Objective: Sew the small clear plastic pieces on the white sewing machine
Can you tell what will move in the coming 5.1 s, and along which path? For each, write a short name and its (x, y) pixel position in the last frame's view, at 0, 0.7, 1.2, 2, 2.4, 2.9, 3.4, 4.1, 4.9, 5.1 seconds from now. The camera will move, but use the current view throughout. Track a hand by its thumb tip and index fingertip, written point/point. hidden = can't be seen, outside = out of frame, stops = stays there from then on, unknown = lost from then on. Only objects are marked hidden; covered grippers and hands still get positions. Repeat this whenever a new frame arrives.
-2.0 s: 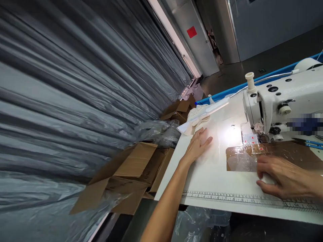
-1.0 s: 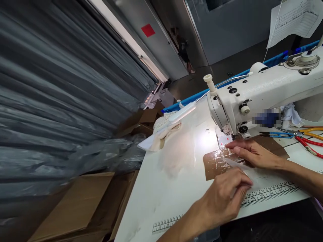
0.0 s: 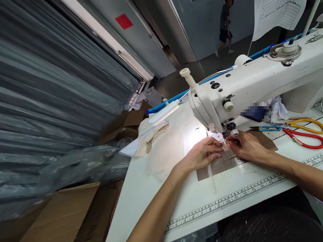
small translucent plastic piece: (220, 159) (221, 157) (216, 153) (225, 155) (226, 157) (227, 154) (228, 154) (227, 156) (224, 155) (224, 155)
left hand: (221, 153)/(224, 152) (216, 147)/(215, 151) (219, 131)/(216, 134) (220, 152)/(221, 155) (222, 156)/(224, 157) (222, 157)/(223, 158) (222, 158)/(225, 158) (222, 158)/(225, 158) (220, 158)/(220, 146) (220, 156)/(219, 149)
right hand: (230, 143)/(226, 141) (225, 152)/(229, 156) (226, 149)/(223, 146) (236, 148)/(227, 149) (238, 159)/(225, 160) (231, 147)/(223, 143) (233, 147)/(225, 145) (236, 154)/(225, 156) stops

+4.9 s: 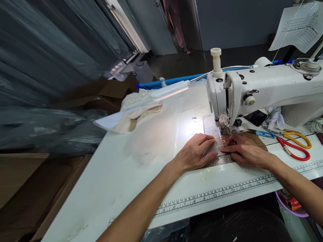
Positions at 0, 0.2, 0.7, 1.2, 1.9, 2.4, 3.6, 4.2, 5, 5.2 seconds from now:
small translucent plastic piece: (220, 151) (220, 151) (220, 150) (220, 146) (218, 142) (218, 141) (219, 142) stops
left hand: (216, 152)/(218, 141) (217, 151)/(217, 143) (217, 149)/(218, 141) (219, 148)/(219, 138) (218, 141)/(219, 133) (218, 142)/(220, 134) (218, 143)/(221, 134) (218, 142)/(219, 133) (218, 148)/(220, 150) (219, 147)/(221, 149)
right hand: (231, 152)/(219, 152) (231, 152)/(219, 152) (231, 152)/(219, 152) (230, 151)/(218, 150) (230, 146)/(219, 144) stops

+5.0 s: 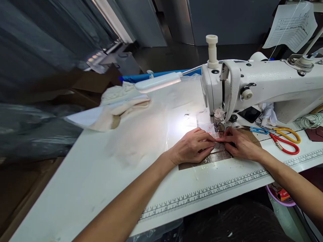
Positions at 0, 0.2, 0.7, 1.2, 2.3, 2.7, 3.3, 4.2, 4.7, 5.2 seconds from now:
small translucent plastic piece: (215, 140) (215, 140) (215, 139) (214, 137) (210, 129) (209, 126) (207, 124) (202, 119) (202, 118) (193, 107)
left hand: (213, 145)/(215, 147) (213, 144)/(216, 146) (213, 149)/(213, 150) (211, 151)/(215, 148) (213, 145)/(215, 135) (214, 144)/(212, 135) (213, 138)/(212, 127) (200, 125)/(201, 124) (200, 121)/(201, 123) (187, 111)/(191, 112)
right hand: (225, 143)/(213, 141) (225, 143)/(214, 142) (225, 143)/(214, 141) (225, 143)/(214, 140) (224, 138)/(218, 137) (228, 124)/(230, 133) (230, 132)/(226, 134) (227, 134)/(224, 135) stops

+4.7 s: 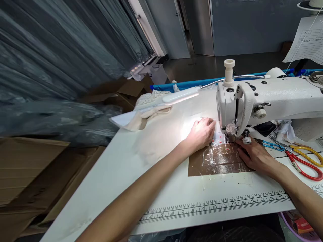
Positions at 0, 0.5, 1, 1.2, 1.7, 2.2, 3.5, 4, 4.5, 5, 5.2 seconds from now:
small translucent plastic piece: (214, 126) (207, 116) stops
small translucent plastic piece: hidden hidden hidden (161, 147) (189, 164) (195, 158) (222, 158) (223, 154) (226, 157) stops
left hand: (212, 130)/(213, 132) (201, 120)/(205, 120) (153, 136)/(159, 135) (165, 144)/(166, 141) (183, 161)/(188, 165) (186, 150)/(190, 150) (217, 149)/(219, 146) (218, 150)/(223, 142) (224, 158)/(224, 159) (224, 159)/(226, 162) (224, 158)/(226, 161)
right hand: (238, 147)/(234, 145) (239, 149)/(235, 147) (238, 149)/(234, 147) (239, 149)/(233, 143) (238, 148)/(233, 144) (237, 148)/(231, 143) (229, 153)/(229, 151) (231, 152)/(226, 151) (238, 148)/(230, 148) (231, 155)/(224, 150) (232, 154)/(224, 148)

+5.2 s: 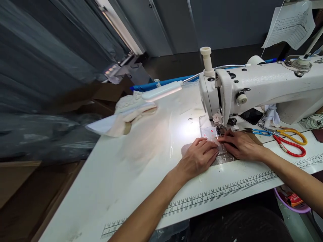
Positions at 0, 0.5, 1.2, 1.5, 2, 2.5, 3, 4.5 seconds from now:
small translucent plastic piece: (220, 149) (220, 150) (218, 151) (218, 151) (216, 144) stops
left hand: (216, 150)/(218, 152) (217, 151)/(219, 152) (214, 147)/(217, 143) (216, 150)/(218, 142) (214, 142)/(217, 135) (214, 143)/(216, 136) (215, 143)/(218, 135) (214, 141)/(217, 133)
right hand: (224, 144)/(216, 140) (227, 147)/(217, 147) (227, 152)/(218, 153) (227, 152)/(217, 152) (224, 147)/(218, 146) stops

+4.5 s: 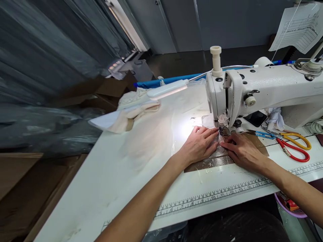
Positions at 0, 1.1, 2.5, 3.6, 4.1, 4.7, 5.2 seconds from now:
small translucent plastic piece: (219, 144) (219, 144) (220, 145) (220, 144) (219, 141) (217, 137) (215, 134)
left hand: (217, 142)/(220, 134) (217, 142)/(221, 134) (218, 154)/(220, 152) (219, 156)/(221, 153) (217, 156)/(220, 151) (219, 153)/(220, 143) (219, 151)/(219, 140)
right hand: (227, 148)/(220, 147) (228, 148)/(220, 147) (228, 147)/(219, 144) (228, 147)/(220, 145) (228, 147)/(219, 144) (228, 146)/(218, 142) (227, 143)/(220, 139)

